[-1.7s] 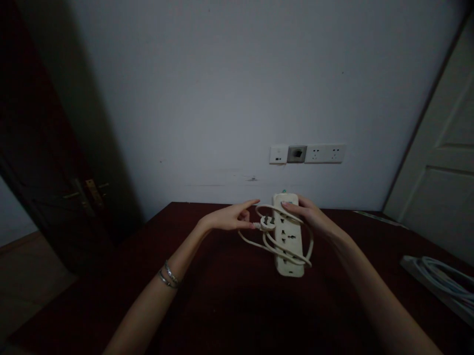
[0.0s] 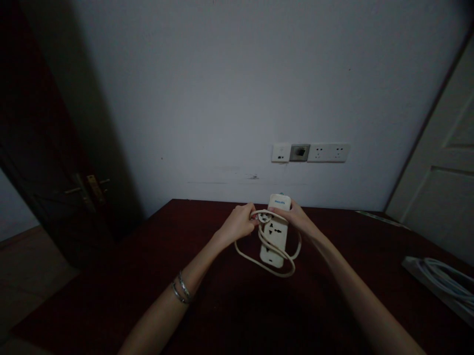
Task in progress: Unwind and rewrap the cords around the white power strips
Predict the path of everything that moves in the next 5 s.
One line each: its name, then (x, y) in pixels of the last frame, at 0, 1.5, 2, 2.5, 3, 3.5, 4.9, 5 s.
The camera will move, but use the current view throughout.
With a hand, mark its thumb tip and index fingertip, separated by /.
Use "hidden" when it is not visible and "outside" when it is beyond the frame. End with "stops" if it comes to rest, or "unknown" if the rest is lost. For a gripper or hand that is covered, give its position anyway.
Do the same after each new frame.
cream-white power strip with cord: (275, 231) (262, 237) (268, 239) (270, 242) (254, 245) (275, 208) (268, 204) (269, 204)
left hand: (259, 221)/(256, 220) (249, 212)/(248, 207) (255, 209)/(255, 213) (220, 151)/(220, 160) (214, 162)/(217, 168) (294, 238)/(300, 225) (273, 227)/(286, 215) (272, 227)/(288, 221)
right hand: (269, 208)/(273, 205) (260, 215)/(263, 208) (263, 211)/(264, 209) (263, 209)/(264, 214) (254, 217)/(256, 222) (285, 199)/(288, 202) (287, 196)/(287, 198) (287, 197)/(286, 198)

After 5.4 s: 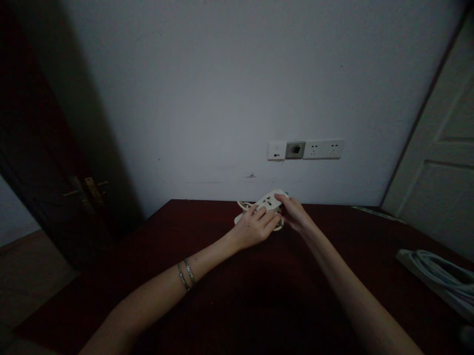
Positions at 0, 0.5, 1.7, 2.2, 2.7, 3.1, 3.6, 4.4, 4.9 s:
cream-white power strip with cord: (262, 207) (263, 209) (265, 201) (257, 212) (269, 240) (268, 230) (274, 210) (276, 207) (279, 206)
left hand: (272, 226)/(279, 218) (271, 230)/(280, 225) (257, 213)/(259, 192) (240, 221)/(251, 205) (253, 238)/(270, 223) (250, 213)/(257, 196) (255, 202)/(254, 203) (256, 208)/(254, 208) (260, 211)/(270, 199)
right hand: (274, 196)/(275, 200) (272, 202)/(273, 206) (279, 195)/(280, 195) (272, 206)/(270, 205) (258, 227)/(251, 216) (257, 213)/(255, 209) (270, 197)/(273, 195) (269, 199)/(282, 192) (274, 195)/(276, 193)

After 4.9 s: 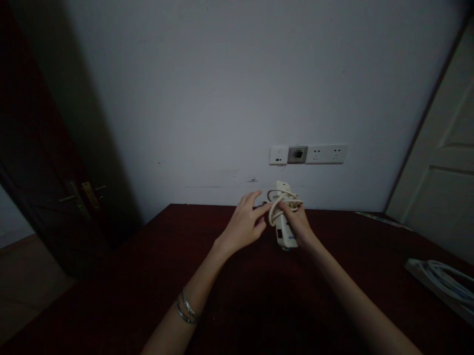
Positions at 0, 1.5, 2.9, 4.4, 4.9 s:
cream-white power strip with cord: (284, 215) (263, 226) (256, 250) (260, 209) (250, 224)
left hand: (266, 221)/(276, 207) (242, 203)/(241, 198) (235, 195)/(235, 197) (243, 204)/(252, 216) (241, 220)/(240, 222)
right hand: (279, 202)/(280, 200) (277, 205)/(263, 211) (268, 222)/(273, 231) (274, 209)/(273, 211) (262, 238)/(265, 230)

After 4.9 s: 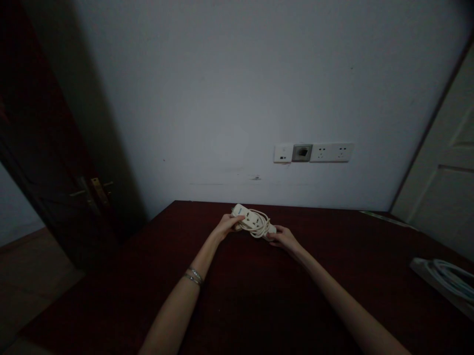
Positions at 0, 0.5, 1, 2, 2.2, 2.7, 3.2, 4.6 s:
cream-white power strip with cord: (253, 221) (253, 224) (255, 225) (254, 218) (249, 214) (246, 212) stops
left hand: (245, 217)/(244, 219) (243, 229)/(242, 218) (239, 229)/(246, 214) (245, 227)/(241, 213) (244, 224)/(232, 212) (238, 227)/(235, 214) (235, 227)/(232, 215) (224, 227)/(227, 223)
right hand: (265, 234)/(268, 227) (271, 233)/(272, 224) (275, 232)/(274, 228) (274, 234)/(276, 214) (274, 236)/(273, 218) (275, 237)/(269, 227) (276, 238)/(269, 232) unknown

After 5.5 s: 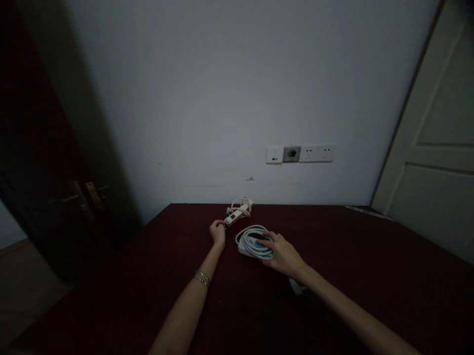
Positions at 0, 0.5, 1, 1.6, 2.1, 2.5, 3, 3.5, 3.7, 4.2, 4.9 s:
white power strip with blue sockets and cord: (268, 259) (264, 258) (267, 256) (267, 256) (267, 255) (268, 253) (265, 244) (266, 242) (265, 244) (262, 249) (261, 251)
left hand: (221, 227)/(225, 223) (222, 228)/(226, 224) (222, 220)/(227, 219) (262, 236)/(267, 229) (249, 234)/(246, 231) (254, 225)/(252, 221) (261, 218)/(255, 200) (259, 205)/(264, 205) (247, 199)/(249, 199) (207, 200)/(205, 197) (219, 216)/(220, 213)
right hand: (266, 261)/(257, 242) (260, 262)/(254, 244) (273, 246)/(272, 239) (284, 264)/(287, 264) (287, 232)/(289, 237) (290, 209)/(291, 215) (304, 196)/(305, 202) (300, 198)/(300, 204) (309, 194)/(308, 198) (360, 203)/(363, 197) (306, 217)/(309, 220)

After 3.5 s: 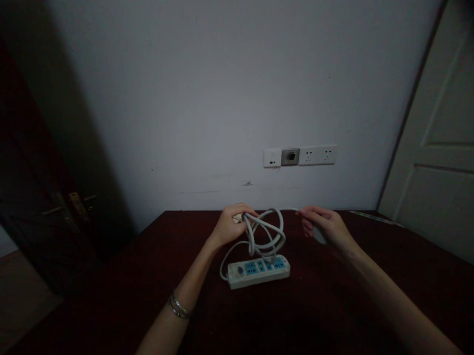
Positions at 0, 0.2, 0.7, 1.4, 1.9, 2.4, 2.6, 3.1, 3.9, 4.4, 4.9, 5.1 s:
white power strip with blue sockets and cord: (258, 271) (257, 272) (258, 271) (257, 271) (258, 270) (257, 271) (257, 271) (256, 272) (276, 203) (273, 204) (260, 205) (259, 206)
left hand: (252, 218)/(258, 219) (240, 211)/(242, 212) (199, 210)/(197, 206) (213, 227)/(214, 223) (212, 221)/(210, 209) (240, 245)/(246, 243) (238, 241)/(244, 241) (240, 232)/(244, 234) (222, 218)/(238, 217) (243, 211)/(247, 212) (270, 241)/(269, 229) (270, 228)/(269, 226)
right hand: (300, 211)/(300, 217) (310, 205)/(309, 209) (369, 213)/(372, 206) (308, 228)/(311, 230) (303, 239)/(311, 241) (307, 234)/(318, 243) (309, 231)/(320, 240) (277, 286)/(262, 261) (287, 212)/(277, 213) (281, 212)/(272, 208) (274, 221)/(270, 205) (279, 220)/(267, 207)

